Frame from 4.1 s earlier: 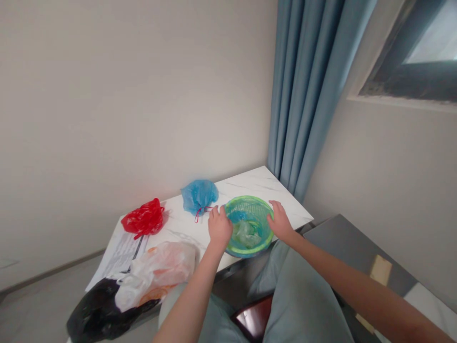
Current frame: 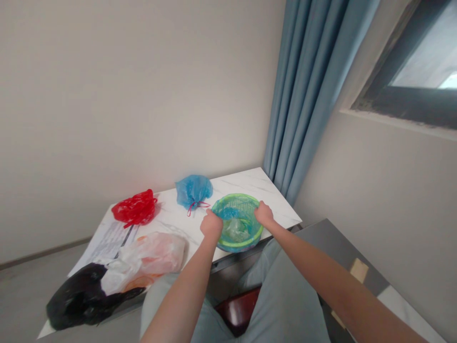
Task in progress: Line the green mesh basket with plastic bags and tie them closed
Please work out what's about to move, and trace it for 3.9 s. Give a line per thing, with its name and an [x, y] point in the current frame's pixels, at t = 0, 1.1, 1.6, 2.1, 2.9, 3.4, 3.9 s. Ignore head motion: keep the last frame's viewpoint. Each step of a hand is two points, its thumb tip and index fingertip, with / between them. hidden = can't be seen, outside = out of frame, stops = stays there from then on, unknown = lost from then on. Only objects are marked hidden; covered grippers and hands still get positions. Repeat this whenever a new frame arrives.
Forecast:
left hand: [215, 218]/[211, 215] [217, 216]/[212, 214] [207, 232]/[213, 236] [217, 243]/[217, 245] [209, 238]/[207, 236] [204, 247]/[204, 244] [213, 246]/[214, 245]

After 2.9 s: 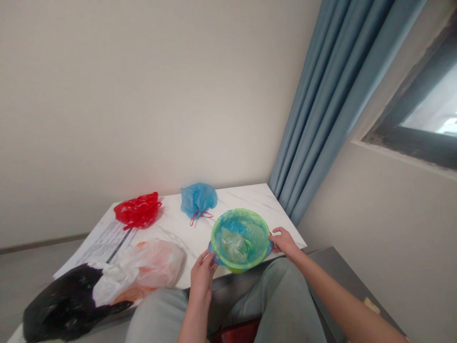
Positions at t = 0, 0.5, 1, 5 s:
left hand: [214, 253]/[212, 251] [206, 262]/[207, 259] [216, 262]/[217, 261] [181, 281]/[178, 291]
right hand: [268, 237]/[272, 232] [269, 236]/[269, 239] [251, 223]/[252, 225] [272, 251]/[272, 253]

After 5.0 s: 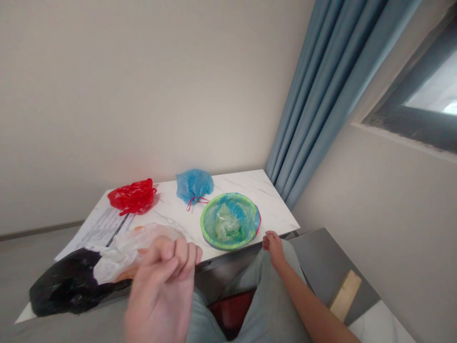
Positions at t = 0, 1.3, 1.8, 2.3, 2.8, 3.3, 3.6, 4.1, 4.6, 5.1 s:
left hand: [172, 259]/[171, 268] [217, 242]/[213, 242] [215, 245]/[211, 241] [214, 243]/[210, 239] [216, 243]/[211, 238] [208, 224]/[200, 217] [201, 211]/[195, 206] [210, 240]/[213, 248] [208, 242]/[207, 243] [199, 227]/[199, 224]

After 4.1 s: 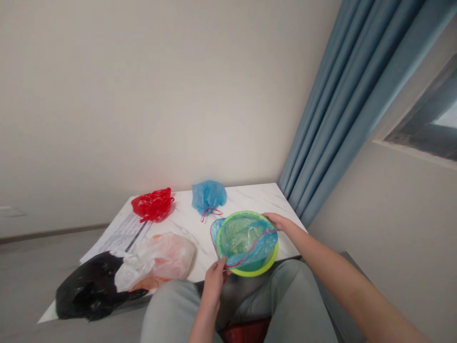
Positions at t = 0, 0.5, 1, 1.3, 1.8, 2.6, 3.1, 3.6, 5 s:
blue plastic bag with red drawstring: [246, 243] [246, 240] [246, 236] [242, 236] [240, 237] [248, 234] [250, 235] [248, 236] [245, 235]
left hand: [226, 255]/[227, 263] [224, 256]/[222, 258] [216, 240]/[215, 237] [212, 236]/[211, 227] [231, 242]/[235, 235] [224, 223]/[226, 225] [215, 216]/[218, 217] [218, 229]/[217, 229] [207, 219]/[204, 214]
right hand: [261, 217]/[260, 219] [263, 210]/[264, 213] [257, 207]/[259, 210] [260, 210]/[259, 208] [253, 205]/[253, 206] [271, 198]/[270, 204] [284, 209]/[280, 215] [287, 218]/[286, 222] [288, 220]/[291, 221]

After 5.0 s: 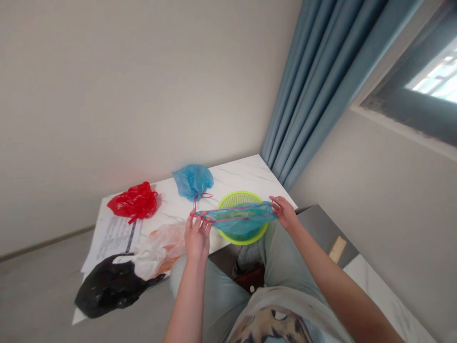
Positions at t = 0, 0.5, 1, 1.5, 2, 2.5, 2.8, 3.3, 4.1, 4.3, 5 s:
blue plastic bag with red drawstring: [239, 220] [242, 219] [242, 221] [249, 223] [245, 221] [244, 220] [245, 221] [244, 222] [244, 226] [244, 225] [247, 219]
left hand: [201, 216]/[196, 210] [202, 217]/[205, 219] [203, 218]/[203, 216] [232, 215]/[230, 213] [248, 219]/[248, 220] [248, 224]/[247, 218] [245, 221]/[244, 226] [244, 222]/[245, 223] [242, 221]/[245, 223] [241, 221]/[244, 222] [219, 214]/[217, 214]
right hand: [274, 198]/[276, 199] [281, 194]/[282, 195] [277, 200]/[278, 197] [263, 206]/[265, 210] [249, 219]/[251, 226] [246, 220]/[248, 230] [247, 214]/[246, 224] [245, 215]/[246, 214] [245, 224]/[244, 227] [246, 223]/[245, 227] [273, 210]/[273, 214]

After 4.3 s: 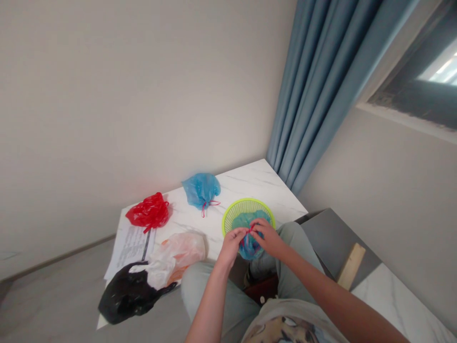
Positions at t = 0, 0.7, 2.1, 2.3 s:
blue plastic bag with red drawstring: [250, 234] [252, 229] [159, 193] [170, 208]
left hand: [247, 231]/[249, 231] [224, 225]/[223, 224] [66, 176]/[62, 178] [93, 201]/[87, 202]
right hand: [251, 233]/[250, 237] [279, 219]/[279, 222] [283, 254]/[275, 252] [285, 254]/[276, 246]

